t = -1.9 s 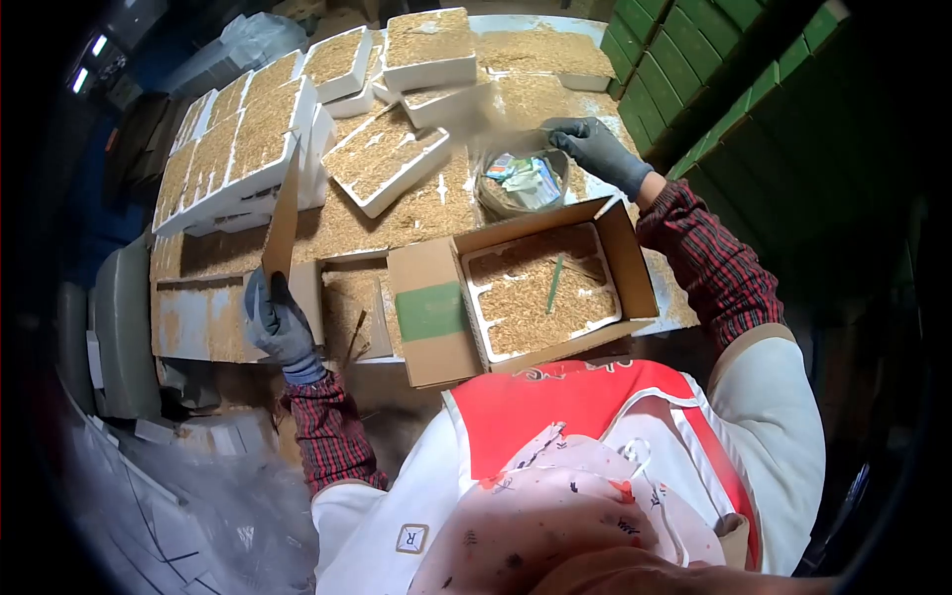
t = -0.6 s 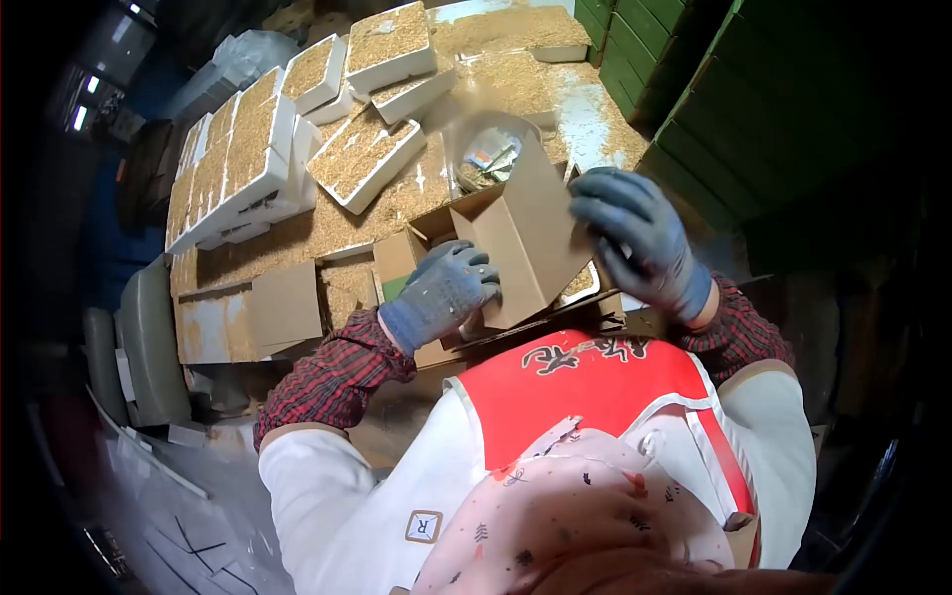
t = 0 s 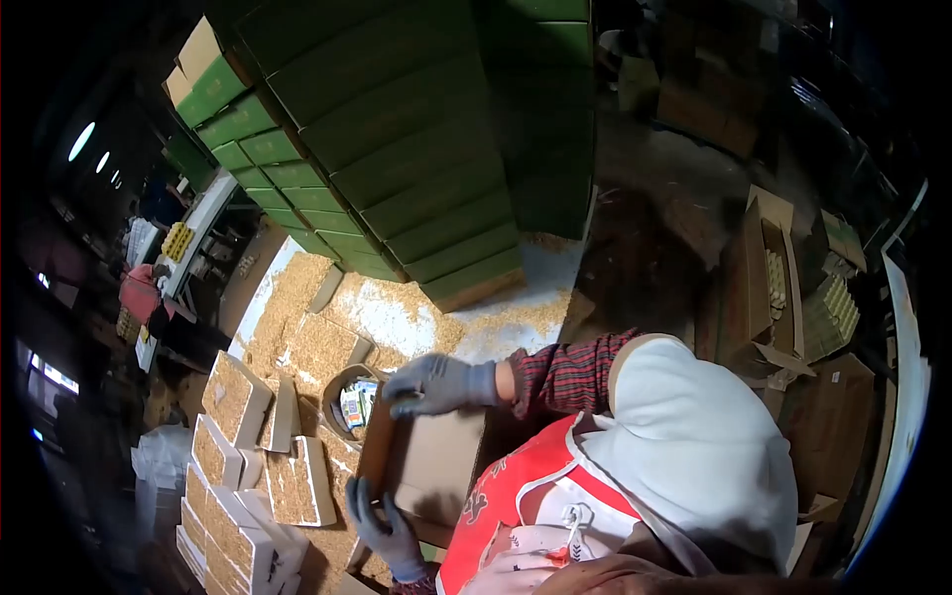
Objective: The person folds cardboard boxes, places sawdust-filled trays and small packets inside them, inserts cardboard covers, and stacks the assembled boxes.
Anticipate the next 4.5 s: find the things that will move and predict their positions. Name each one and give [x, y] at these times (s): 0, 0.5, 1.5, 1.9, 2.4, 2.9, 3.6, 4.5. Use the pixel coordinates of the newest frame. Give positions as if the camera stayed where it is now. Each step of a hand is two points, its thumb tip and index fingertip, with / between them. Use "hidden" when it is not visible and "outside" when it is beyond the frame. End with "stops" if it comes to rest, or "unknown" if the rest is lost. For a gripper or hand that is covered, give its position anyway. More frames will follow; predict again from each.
green and brown cardboard box: [424, 469] [412, 449] [373, 16] hidden hidden hidden hidden hidden
folded cardboard cover sheet: [437, 464] [401, 458] hidden hidden hidden hidden hidden hidden
tall stack of green boxes: [402, 149] [402, 149] [402, 149] [402, 149] hidden hidden [320, 160] [320, 160]
sawdust-filled foam tray: [302, 283] [302, 283] [302, 283] [302, 283] [302, 283] [302, 283] [305, 279] [275, 283]
left hand: [398, 500]/[362, 486] [374, 488]/[367, 476] [293, 65]/[277, 55] [244, 29]/[258, 10] unknown
right hand: [406, 412]/[399, 396] [426, 408]/[410, 360] outside outside unknown

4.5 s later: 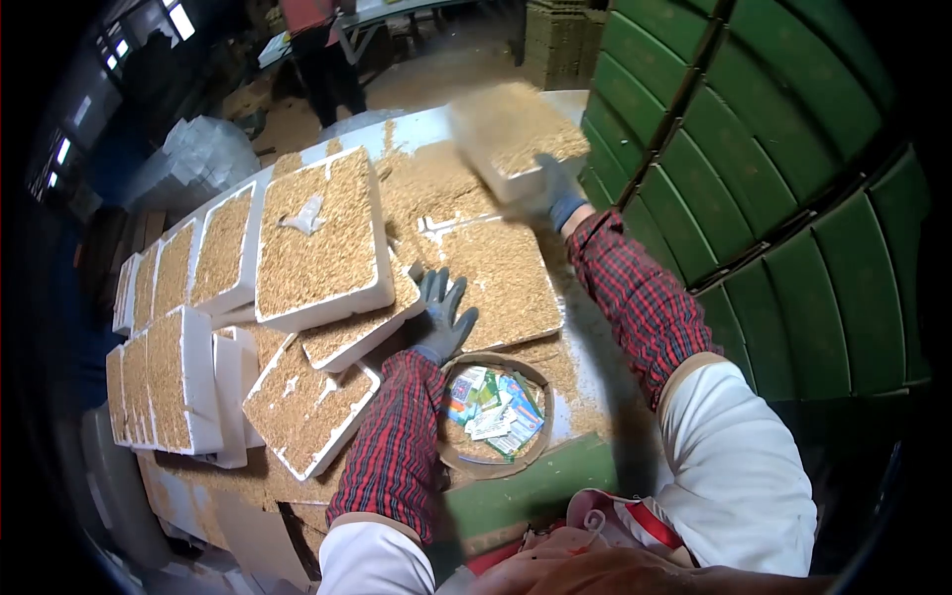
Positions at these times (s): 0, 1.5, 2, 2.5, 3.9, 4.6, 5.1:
tall stack of green boxes: [796, 149] hidden hidden hidden [702, 157] [704, 151] [711, 121]
sawdust-filled foam tray: [516, 137] hidden hidden hidden [486, 260] stops

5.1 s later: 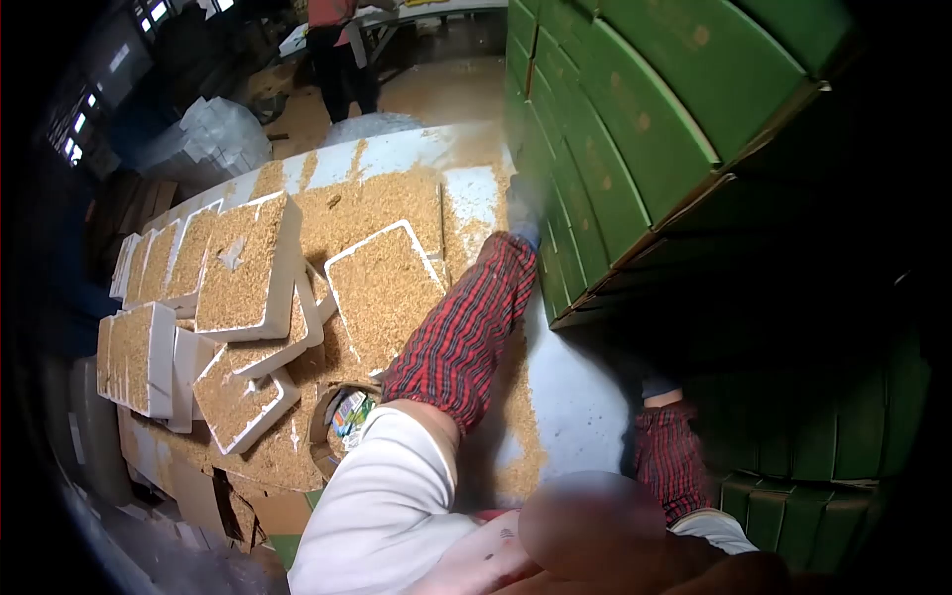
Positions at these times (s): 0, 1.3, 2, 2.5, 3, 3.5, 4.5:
green and brown cardboard box: [283, 521] [283, 521] [361, 528] [317, 594] outside [334, 594] [331, 553]

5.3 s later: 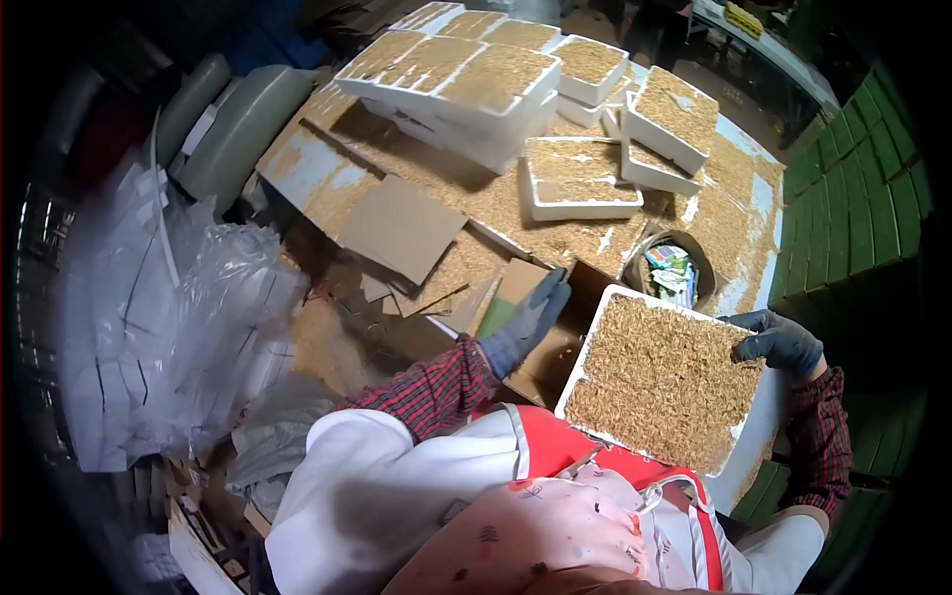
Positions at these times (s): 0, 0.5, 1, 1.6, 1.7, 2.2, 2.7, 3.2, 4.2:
sawdust-filled foam tray: [662, 381] [610, 358] [594, 362] [597, 359] [597, 359] [597, 359] [597, 359] hidden hidden
green and brown cardboard box: [547, 339] [591, 355] [592, 359] [592, 361] [592, 361] [592, 361] [592, 361] [592, 361] [649, 379]
folded cardboard cover sheet: [402, 229] [402, 229] [402, 229] [410, 224] [407, 227] [417, 196] [523, 166] [630, 373] [641, 383]
left hand: [566, 297]/[561, 273] [564, 297]/[562, 275] [559, 296]/[558, 272] [460, 254]/[426, 207] [451, 259]/[419, 216] [421, 212]/[416, 194] [476, 222]/[481, 191] [572, 368]/[584, 370] [585, 338]/[591, 329]
right hand: [741, 354]/[718, 332] [662, 332]/[662, 323] [647, 365]/[650, 328] [627, 366]/[618, 342] [661, 331]/[659, 308] [681, 250]/[696, 260] [714, 271]/[715, 265] [677, 407]/[686, 388] [701, 413]/[715, 392]

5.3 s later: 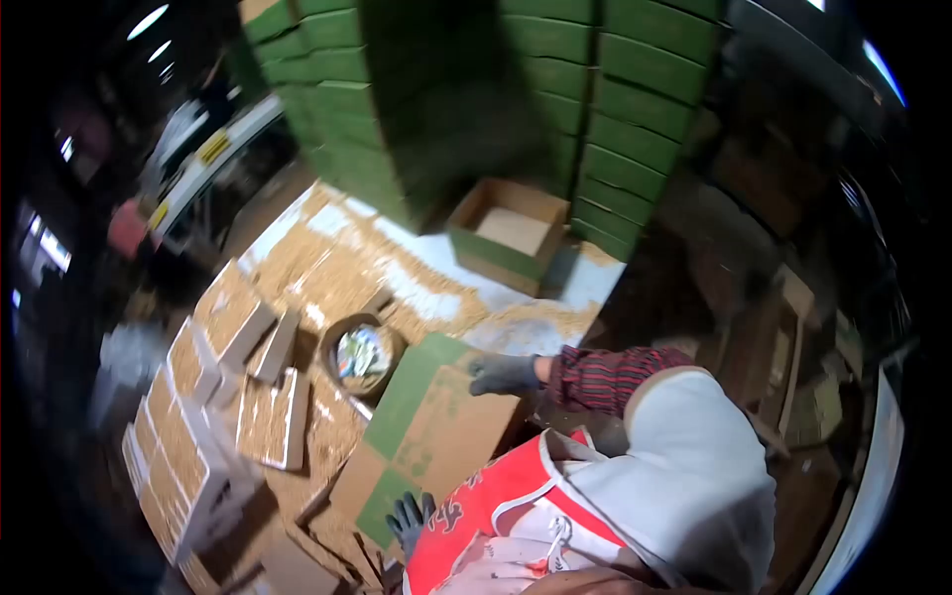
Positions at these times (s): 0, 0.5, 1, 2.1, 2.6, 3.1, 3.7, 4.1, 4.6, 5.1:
green and brown cardboard box: [424, 439] [411, 458] [448, 440] [412, 448] [403, 447] [393, 449] [361, 497] [419, 448] stops
sawdust-filled foam tray: [339, 292] [339, 292] [339, 292] [339, 292] [339, 287] [341, 313] [399, 453] [430, 444] stops
small white scrap: [222, 300] [222, 300] [222, 300] [222, 300] [222, 300] [222, 300] [222, 300] [267, 395] [370, 526] hidden
left hand: [436, 516]/[422, 495] [390, 525]/[381, 490] [419, 458]/[403, 427] [370, 502]/[344, 500] [369, 501]/[343, 499] [329, 489]/[332, 475] [349, 481]/[348, 464] [221, 306]/[206, 299] [353, 525]/[352, 525] [309, 546]/[281, 558]
right hand: [483, 400]/[483, 389] [376, 386]/[402, 322] [442, 413]/[413, 406] [369, 302]/[378, 318] [353, 274]/[360, 272] [351, 251]/[343, 264] [379, 404]/[373, 403] [422, 407]/[417, 400] [336, 345]/[340, 336] [348, 357]/[346, 355]

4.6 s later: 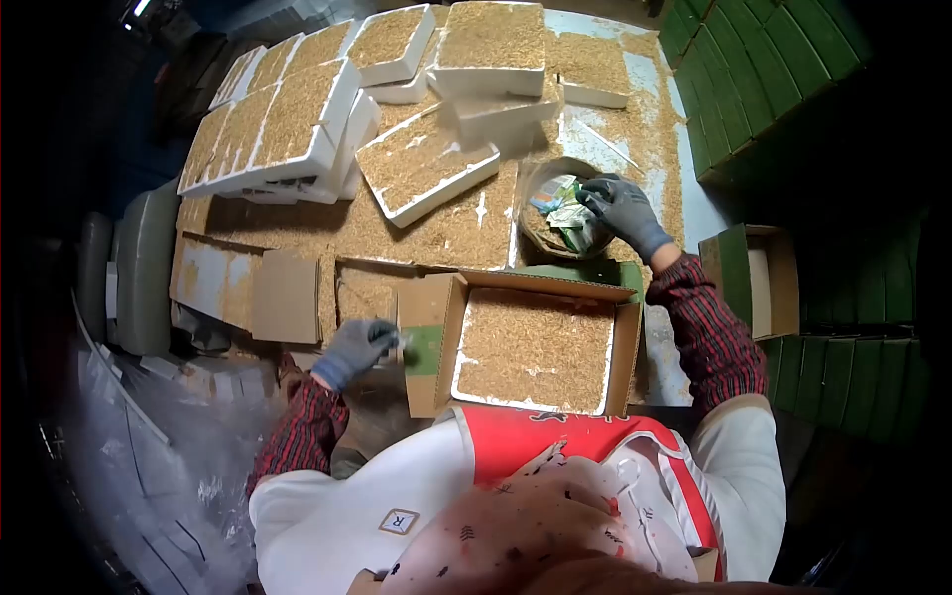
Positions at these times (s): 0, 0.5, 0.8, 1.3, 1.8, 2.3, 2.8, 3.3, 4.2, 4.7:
green and brown cardboard box: [528, 347] [528, 347] [528, 347] [525, 349] [529, 355] [529, 355] [541, 354] [782, 386] [771, 296] [768, 299]
folded cardboard cover sheet: [284, 297] [281, 296] [284, 290] [287, 294] [301, 243] [531, 370] [518, 357] [782, 381] [778, 298] [774, 302]
small printed packet: hidden hidden [587, 188] [543, 355] [543, 355] hidden hidden hidden hidden hidden
left hand: [396, 339]/[393, 332] [329, 301]/[290, 285] [318, 296]/[292, 287] [305, 288]/[299, 291] [304, 292]/[299, 279] [473, 390]/[496, 380] [454, 336]/[452, 319] [729, 252]/[728, 250] [728, 245]/[716, 242] [479, 429]/[466, 364]
right hand: [581, 197]/[588, 190] [558, 200]/[558, 195] [581, 186]/[579, 177] [576, 371]/[581, 333] [653, 365]/[668, 331] [551, 417]/[565, 399] [581, 355]/[614, 327] [779, 438]/[793, 429] [774, 344]/[764, 328] [601, 376]/[634, 354]

